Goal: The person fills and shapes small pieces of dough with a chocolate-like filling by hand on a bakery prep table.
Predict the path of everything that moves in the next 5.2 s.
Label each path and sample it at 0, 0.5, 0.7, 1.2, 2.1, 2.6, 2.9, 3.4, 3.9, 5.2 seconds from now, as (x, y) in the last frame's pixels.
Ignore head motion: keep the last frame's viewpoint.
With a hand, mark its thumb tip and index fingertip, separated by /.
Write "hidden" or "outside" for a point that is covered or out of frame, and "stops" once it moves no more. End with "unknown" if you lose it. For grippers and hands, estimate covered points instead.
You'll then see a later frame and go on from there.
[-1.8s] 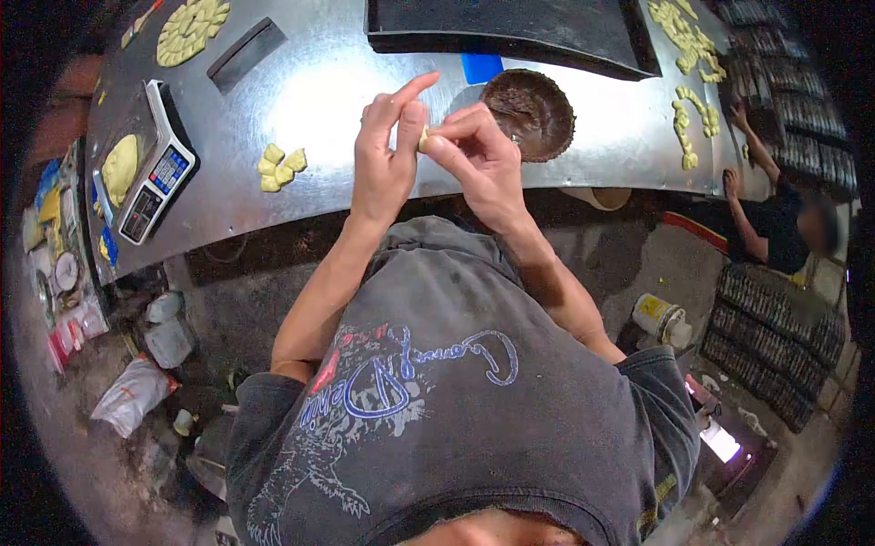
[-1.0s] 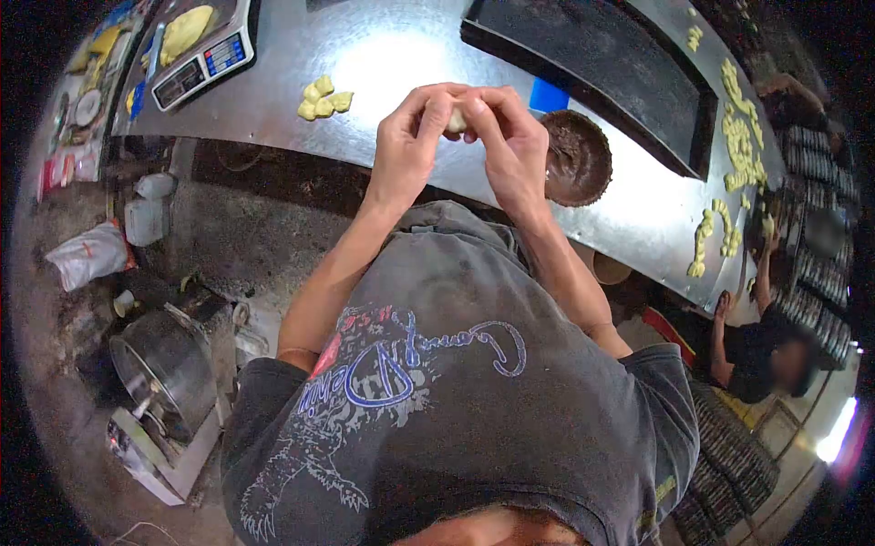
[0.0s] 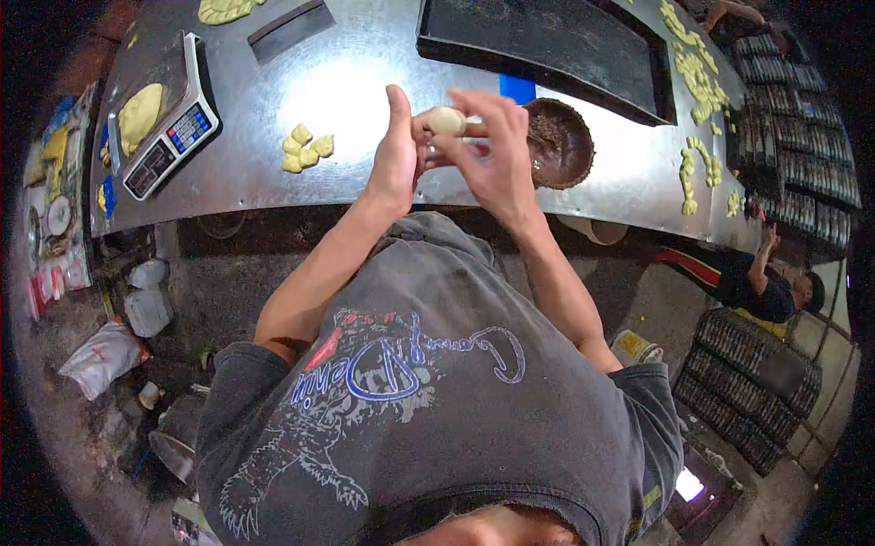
small yellow dough piece: (446, 121) (414, 118) (410, 125) stops
small yellow dough piece: (323, 146) (323, 146) (323, 146) (336, 161) (473, 162) (542, 171) (532, 172) (488, 122) (501, 142) hidden
left hand: (384, 85)/(466, 108) (297, 161)/(312, 145) (256, 220)/(267, 201) (217, 196)/(231, 180) (578, 208)/(580, 177) (499, 175)/(495, 162) (472, 151)/(473, 140) (483, 142)/(482, 123) (501, 152)/(492, 145) (293, 129)/(346, 144)
right hand: (448, 133)/(452, 101) (405, 142)/(407, 109) (389, 175)/(386, 147) (330, 164)/(329, 157) (549, 183)/(532, 170) (547, 163)/(546, 161) (539, 155)/(530, 162) (502, 138)/(507, 111) (524, 134)/(507, 125) (320, 155)/(327, 148)

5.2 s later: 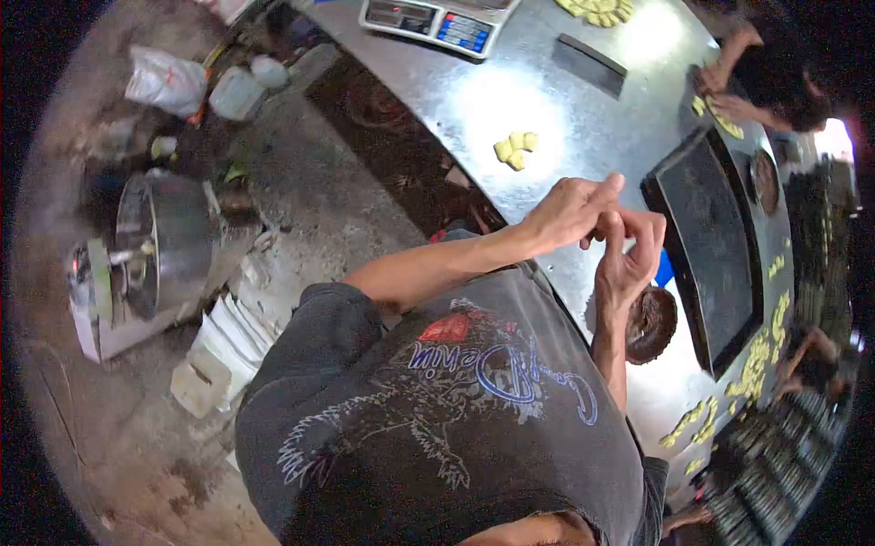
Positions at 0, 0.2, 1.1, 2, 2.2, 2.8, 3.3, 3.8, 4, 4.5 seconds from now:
small yellow dough piece: (529, 141) (529, 141) (529, 141) (529, 141) (523, 144) (554, 244) (639, 250) (618, 340) (634, 326) (645, 310)
left hand: (614, 179)/(609, 218) (631, 203)/(633, 246) (566, 225)/(564, 220) (500, 155)/(504, 156) (509, 159)/(509, 145) (543, 165)/(535, 157) (668, 262)/(684, 228) (629, 364)/(666, 338) (603, 337)/(615, 316) (631, 310)/(636, 296)
right hand: (606, 212)/(613, 214) (621, 223)/(626, 227) (606, 209)/(608, 200) (571, 196)/(581, 183) (525, 146)/(529, 130) (565, 238)/(563, 234) (647, 265)/(657, 258) (646, 348)/(650, 331) (641, 336)/(641, 326) (673, 321)/(667, 303)

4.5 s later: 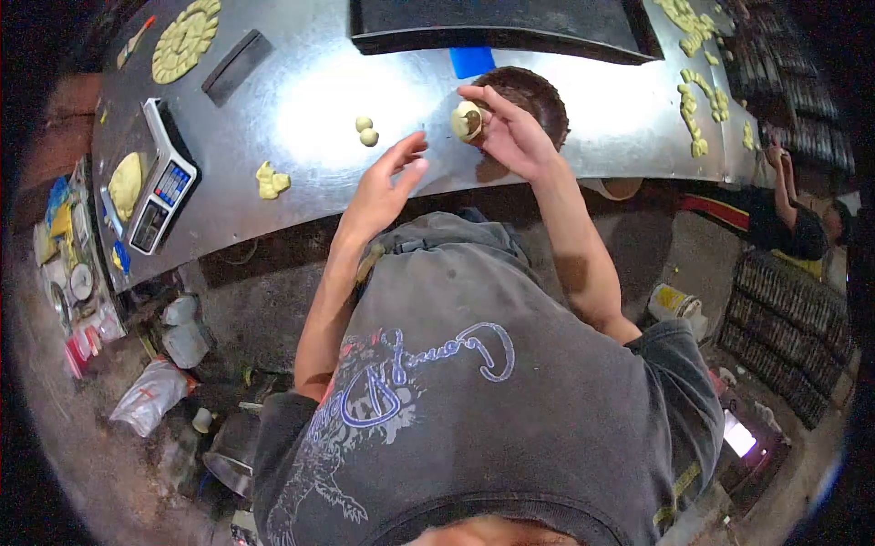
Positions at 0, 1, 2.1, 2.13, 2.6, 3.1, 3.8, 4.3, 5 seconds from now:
small yellow dough piece: (468, 120) (374, 145) (413, 163) (413, 162) (379, 181) (383, 157) (387, 132) stops
small yellow dough piece: (280, 182) (280, 182) (280, 182) (280, 182) (280, 182) (280, 182) (379, 212) (447, 127) (504, 138)
left hand: (422, 160)/(422, 138) (351, 124)/(363, 138) (374, 140)/(437, 139) (369, 142)/(434, 140) (334, 174)/(367, 170) (290, 207)/(287, 197) (274, 178)/(287, 170) (431, 108)/(451, 86) (454, 129)/(482, 144)
right hand: (488, 95)/(460, 94) (369, 160)/(369, 143) (406, 150)/(419, 133) (401, 147)/(412, 137) (368, 191)/(367, 174) (315, 157)/(319, 131) (371, 210)/(361, 207) (444, 136)/(437, 121) (517, 141)/(515, 134)

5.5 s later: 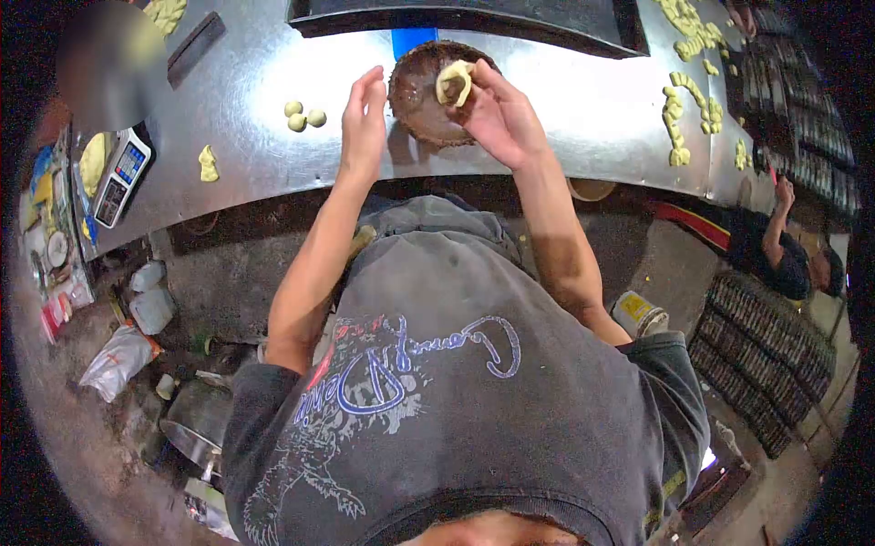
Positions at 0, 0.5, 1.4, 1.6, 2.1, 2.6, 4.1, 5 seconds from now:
small yellow dough piece: (293, 109) (293, 109) (293, 109) (293, 109) (293, 109) (293, 109) (273, 93) outside
small yellow dough piece: (297, 123) (297, 123) (297, 123) (297, 123) (297, 123) (297, 123) (271, 101) outside
small yellow dough piece: (316, 117) (316, 117) (316, 117) (316, 117) (316, 117) (316, 117) (291, 100) hidden
small yellow dough piece: (454, 83) (278, 110) (254, 139) (261, 146) (276, 160) (288, 171) (292, 91) hidden
left hand: (380, 82)/(380, 70) (261, 134)/(261, 110) (198, 153)/(236, 133) (236, 173)/(246, 128) (233, 154)/(311, 150) (243, 173)/(275, 162) (234, 89)/(237, 79) (251, 51)/(253, 47)
right hand: (486, 63)/(454, 64) (271, 137)/(274, 103) (226, 165)/(240, 148) (240, 133)/(256, 123) (288, 155)/(295, 141) (273, 186)/(264, 169) (260, 102)/(270, 87) outside

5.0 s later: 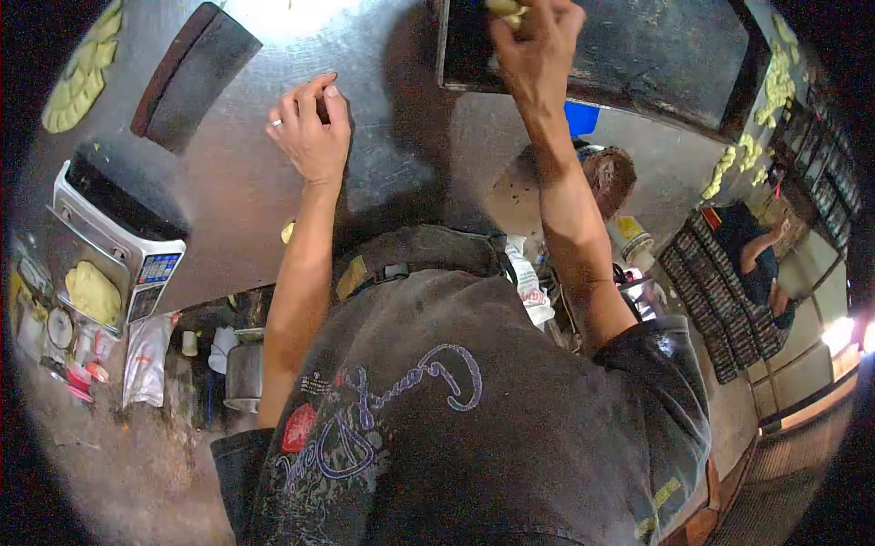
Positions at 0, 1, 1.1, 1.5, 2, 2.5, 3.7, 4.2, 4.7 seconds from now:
small yellow dough piece: hidden (325, 218) (384, 255) (609, 241) (584, 214) (561, 193) (554, 304) (524, 308) (461, 334)
small yellow dough piece: (288, 233) (314, 215) (367, 249) (398, 221) (392, 163) stops
left hand: (332, 89)/(332, 80) (332, 251)/(313, 227) (384, 292)/(379, 271) (432, 300)/(435, 275) (590, 374)/(605, 347) (512, 296)/(508, 268) (560, 336)/(554, 329) (537, 350)/(542, 328) (466, 389)/(476, 365)
right hand: (495, 13)/outside (405, 293)/(400, 269) (410, 304)/(405, 279) (610, 277)/(621, 263) (578, 346)/(572, 334) (569, 225)/(568, 210) (576, 357)/(577, 338) (539, 359)/(544, 347) (480, 398)/(480, 390)

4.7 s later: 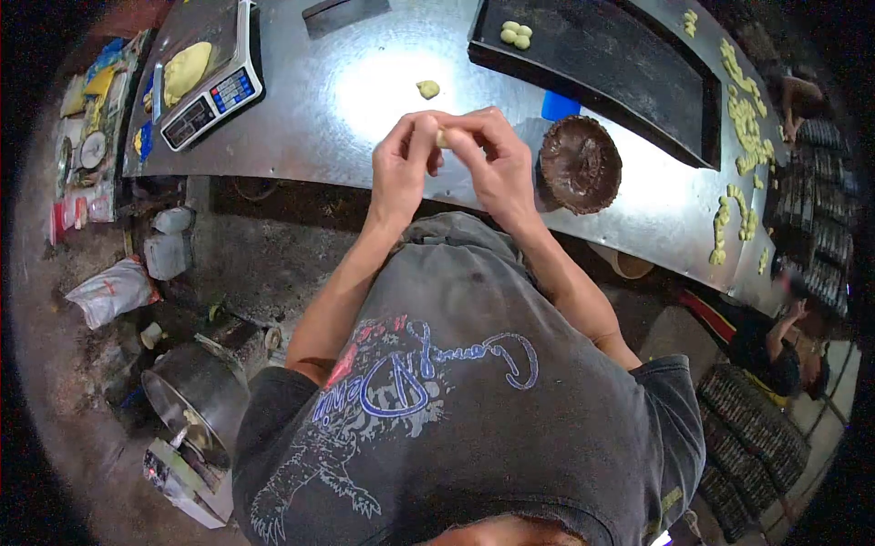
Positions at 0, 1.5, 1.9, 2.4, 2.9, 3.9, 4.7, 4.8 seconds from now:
small yellow dough piece: (428, 89) (391, 65) (454, 101) (557, 179) (556, 178) (425, 114) (352, 60) (354, 61)
left hand: (431, 120)/(450, 125) (310, 41)/(329, 39) (378, 50)/(402, 36) (535, 196)/(547, 123) (529, 152)/(542, 179) (417, 111)/(427, 98) (320, 40)/(350, 47) (320, 40)/(349, 37)
right hand: (444, 138)/(448, 127) (380, 63)/(390, 59) (378, 81)/(379, 73) (576, 166)/(571, 159) (566, 172)/(566, 170) (439, 113)/(429, 120) (340, 64)/(355, 57) (339, 41)/(356, 40)

